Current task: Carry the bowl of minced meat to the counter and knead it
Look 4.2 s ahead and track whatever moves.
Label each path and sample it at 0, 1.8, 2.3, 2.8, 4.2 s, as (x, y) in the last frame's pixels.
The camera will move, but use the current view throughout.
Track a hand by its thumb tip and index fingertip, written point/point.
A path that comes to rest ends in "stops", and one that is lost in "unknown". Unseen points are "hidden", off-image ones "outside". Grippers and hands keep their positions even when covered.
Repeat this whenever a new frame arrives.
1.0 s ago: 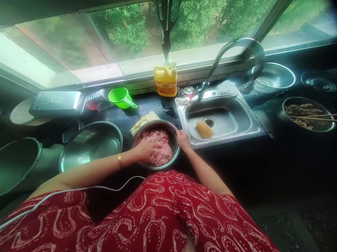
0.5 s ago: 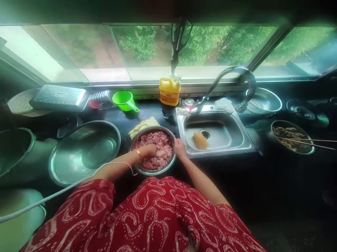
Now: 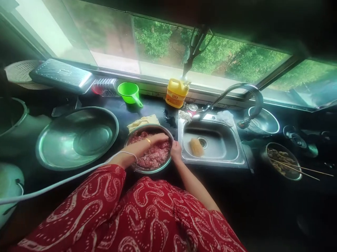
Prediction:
right hand: (175, 141)/(173, 146) (167, 138)/(168, 141) (170, 140)/(170, 144) (171, 138)/(170, 141) (173, 139)/(173, 143)

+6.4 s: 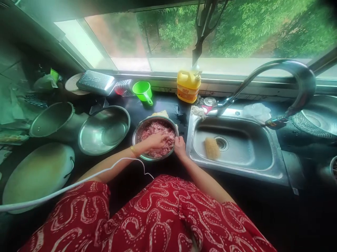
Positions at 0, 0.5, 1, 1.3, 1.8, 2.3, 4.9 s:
left hand: (166, 144)/(169, 140) (146, 148)/(155, 143) (164, 126)/(165, 129) (162, 148)/(165, 141) (160, 143)/(163, 137) (165, 120)/(165, 123) (176, 133)/(175, 135)
right hand: (177, 137)/(177, 141) (176, 149)/(177, 154) (178, 128)/(175, 130) (179, 130)/(176, 132) (180, 133)/(179, 135) (177, 126)/(173, 127) (182, 132)/(179, 135)

